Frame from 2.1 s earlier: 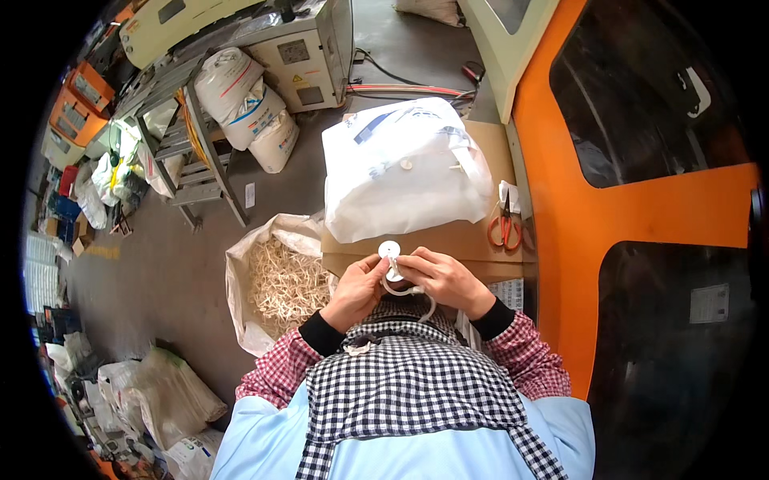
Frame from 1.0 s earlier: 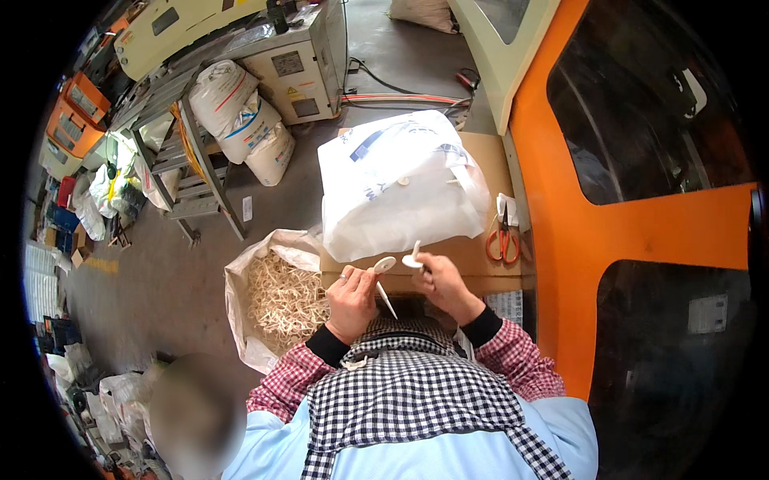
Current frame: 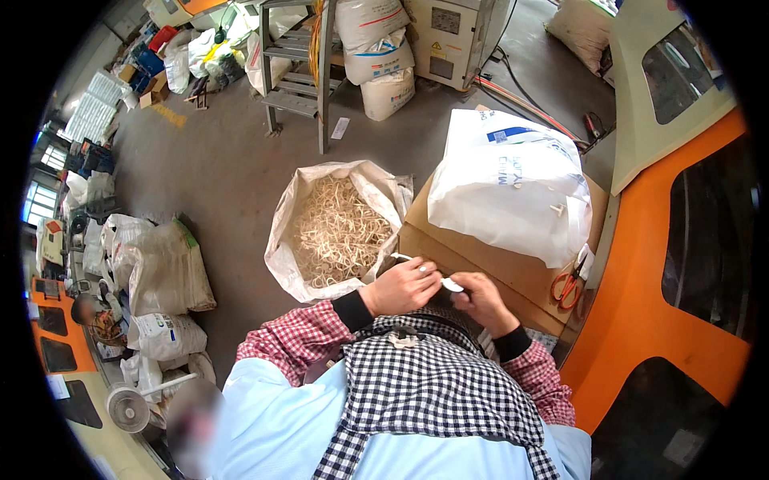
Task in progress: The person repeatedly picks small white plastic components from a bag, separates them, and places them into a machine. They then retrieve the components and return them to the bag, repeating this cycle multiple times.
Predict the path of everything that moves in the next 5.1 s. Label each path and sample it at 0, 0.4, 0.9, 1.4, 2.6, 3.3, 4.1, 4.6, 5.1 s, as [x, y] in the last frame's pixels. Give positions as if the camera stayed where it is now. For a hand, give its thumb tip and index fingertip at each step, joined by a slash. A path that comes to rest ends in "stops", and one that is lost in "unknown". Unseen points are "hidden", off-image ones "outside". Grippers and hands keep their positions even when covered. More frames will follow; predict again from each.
orange sliding machine door: [667, 336] [667, 336] [667, 336] [667, 336] hidden hidden hidden [695, 389] [695, 389]
white curved plastic runner: [404, 258] [325, 266] hidden hidden hidden hidden hidden hidden hidden
white plastic disc with stem: [452, 284] [552, 290] [566, 267] stops
white plastic disc with stem: hidden hidden hidden hidden [568, 315] hidden hidden [630, 360] [526, 297]
white curved plastic runner: hidden hidden hidden hidden hidden hidden [694, 424] hidden [516, 417]
left hand: [427, 290]/[434, 280] [316, 242]/[315, 243] [312, 237]/[299, 241] [501, 313]/[508, 304] [568, 324]/[568, 326] [645, 416]/[636, 419] [647, 379]/[641, 381] [638, 364]/[634, 360] [532, 302]/[540, 293]
right hand: [459, 276]/[460, 289] [553, 287]/[546, 287] [565, 273]/[570, 275] [545, 433]/[554, 440] outside outside/[617, 478] [680, 456]/[680, 453] unknown

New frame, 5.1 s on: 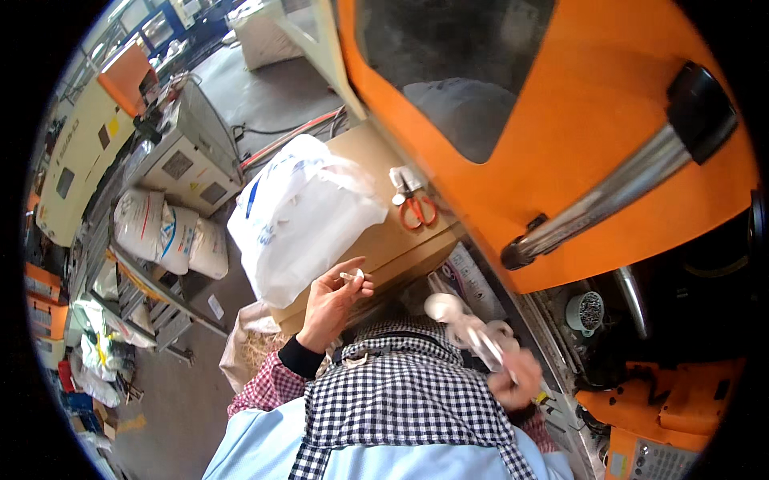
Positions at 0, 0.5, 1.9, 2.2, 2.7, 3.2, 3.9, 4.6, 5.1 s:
white plastic disc with stem: [354, 277] [319, 290] hidden hidden hidden hidden hidden hidden hidden
white curved plastic runner: [478, 336] hidden [362, 236] [362, 236] [362, 236] [362, 236] hidden hidden hidden
left hand: [359, 275]/[364, 260] [320, 294]/[325, 277] [298, 229]/[303, 225] [424, 301]/[421, 307] [555, 312]/[548, 321] [584, 288]/[586, 298] [589, 252]/[595, 254] [586, 259]/[590, 264] [581, 254]/[583, 262]
right hand: [502, 355]/[505, 346] [347, 252]/[349, 239] [488, 320]/[490, 311] [579, 319]/[584, 311] [580, 310]/[583, 305] [587, 308]/[593, 303] [629, 230]/[631, 227] [646, 136]/[647, 137] [644, 143]/[647, 135]

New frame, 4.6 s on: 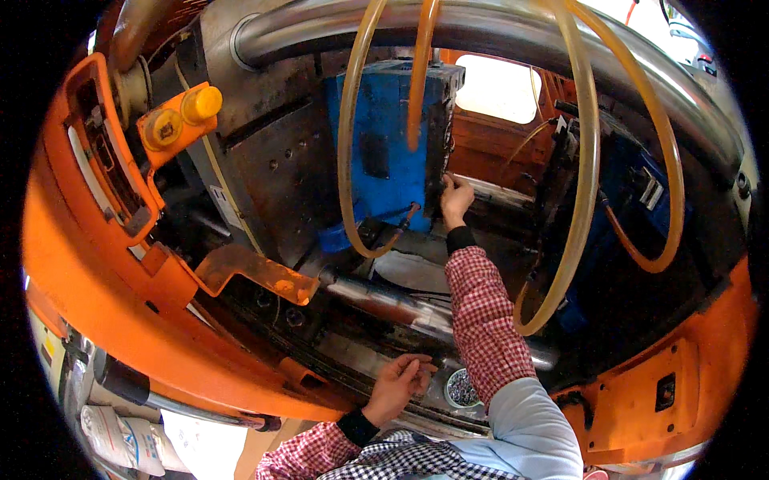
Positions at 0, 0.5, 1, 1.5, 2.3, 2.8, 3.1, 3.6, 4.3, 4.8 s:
left hand: [417, 360]/[429, 359] [410, 358]/[421, 360] [403, 350]/[416, 362] [396, 346]/[408, 368] [403, 352]/[422, 359] [407, 362]/[418, 374] [406, 358]/[413, 373] [397, 357]/[411, 359] [395, 348]/[417, 357] [400, 354]/[416, 359]
right hand: [447, 177]/[451, 176] [448, 187]/[448, 175] [409, 351]/[411, 342] [411, 363]/[411, 354] [451, 223]/[451, 222] [452, 157]/[456, 159] [449, 158]/[453, 159] [449, 188]/[449, 178] [411, 364]/[409, 358] [456, 208]/[457, 202]

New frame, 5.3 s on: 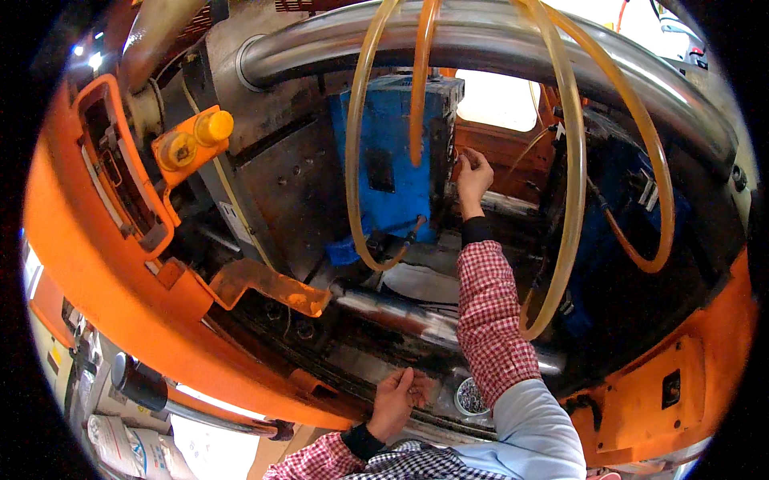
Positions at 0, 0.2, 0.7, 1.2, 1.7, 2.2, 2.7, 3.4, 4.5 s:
left hand: [408, 369]/[422, 376] [408, 369]/[421, 376] [410, 367]/[424, 375] [412, 362]/[427, 373] [444, 390]/[448, 398] [475, 385]/[475, 382] [460, 399]/[462, 389] [401, 443]/[406, 430] [399, 446]/[407, 437]
right hand: [462, 156]/[465, 149] [454, 153]/[464, 139] [456, 153]/[467, 131] [460, 167]/[470, 149] [449, 397]/[449, 389] [516, 400]/[520, 395] [477, 327]/[477, 321] [453, 128]/[457, 129] [453, 146]/[453, 125]

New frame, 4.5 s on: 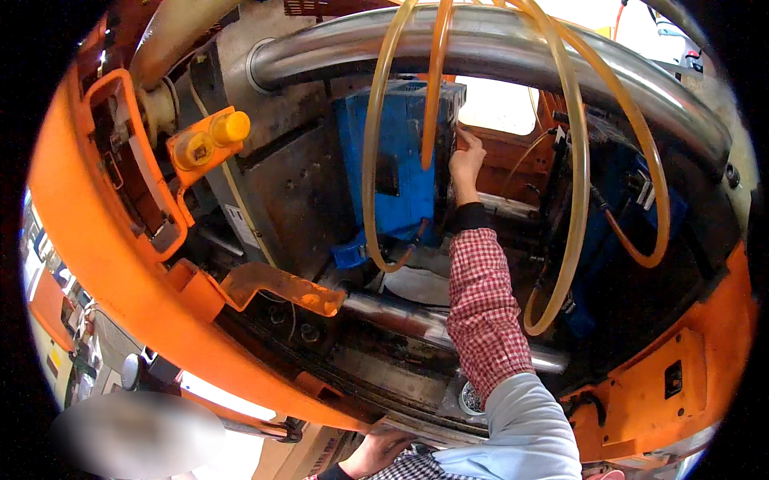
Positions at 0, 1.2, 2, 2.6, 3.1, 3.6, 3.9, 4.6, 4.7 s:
orange sliding machine door: [156, 324] [156, 324] [178, 249] [381, 279] [382, 361] [257, 342] stops
white curved plastic runner: hidden hidden hidden hidden [263, 431] [263, 431] [263, 431] [250, 467] [248, 469]
white plastic disc with stem: hidden hidden hidden hidden [284, 437] [284, 437] [284, 437] [285, 477] [281, 474]
white plastic disc with stem: hidden hidden hidden hidden [270, 434] [270, 434] [270, 434] [261, 471] [259, 472]
left hand: [406, 446]/[414, 437] [397, 451]/[400, 443] [279, 415]/[284, 415] outside outside outside outside/[303, 478] outside/[245, 478] outside/[242, 478]
right hand: [457, 149]/[457, 129] [454, 189]/[453, 173] [459, 221]/[457, 207] [430, 466]/[435, 467] [442, 472]/[446, 471] [353, 455]/[355, 445] [272, 414]/[269, 398] [248, 460]/[245, 450] [253, 478]/[247, 467]

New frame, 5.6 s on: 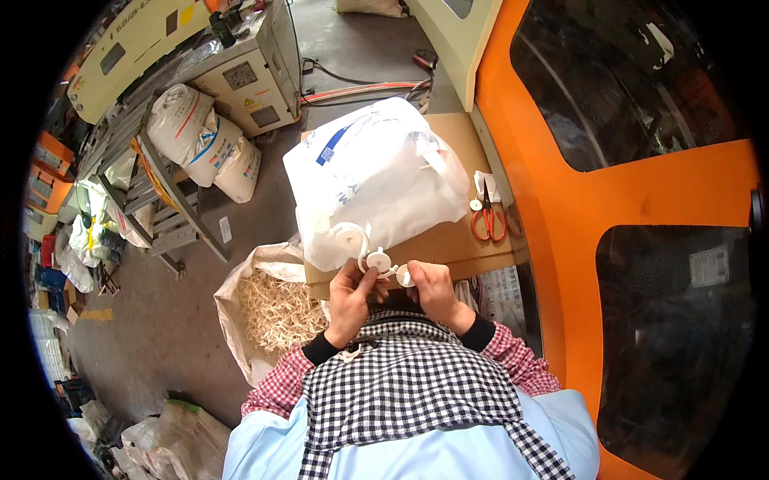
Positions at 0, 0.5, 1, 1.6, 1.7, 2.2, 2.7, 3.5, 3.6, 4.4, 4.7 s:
white curved plastic runner: [363, 251] [356, 243] [395, 255] [360, 248] [364, 252] [380, 272] [357, 256] [348, 239] [353, 241] [350, 254] [354, 262]
white plastic disc with stem: [379, 262] [369, 252] [397, 285] hidden hidden hidden hidden hidden hidden hidden hidden
white plastic disc with stem: [348, 240] [344, 229] [390, 242] [367, 233] [371, 239] [385, 270] [372, 263] [356, 247] [359, 254] [367, 277] [375, 292]
white plastic disc with stem: [320, 222] [318, 208] [378, 215] [362, 206] [368, 210] [375, 258] hidden hidden hidden hidden hidden
left hand: [375, 273]/[379, 268] [363, 260]/[365, 262] [389, 278]/[396, 281] [358, 259]/[357, 256] [356, 264]/[357, 259] [373, 270]/[394, 278] [369, 272]/[378, 271] [353, 256]/[361, 255] [360, 267]/[364, 262] [357, 274]/[366, 274] [364, 277]/[371, 285]
right hand: [406, 270]/[406, 276] [388, 217]/[383, 226] [403, 289]/[400, 276] [403, 193]/[407, 184] [392, 196]/[388, 182] [388, 259]/[385, 232] [408, 280]/[401, 269] [378, 265]/[374, 249] [383, 267]/[378, 266] [375, 287]/[364, 270] [385, 301]/[372, 280]

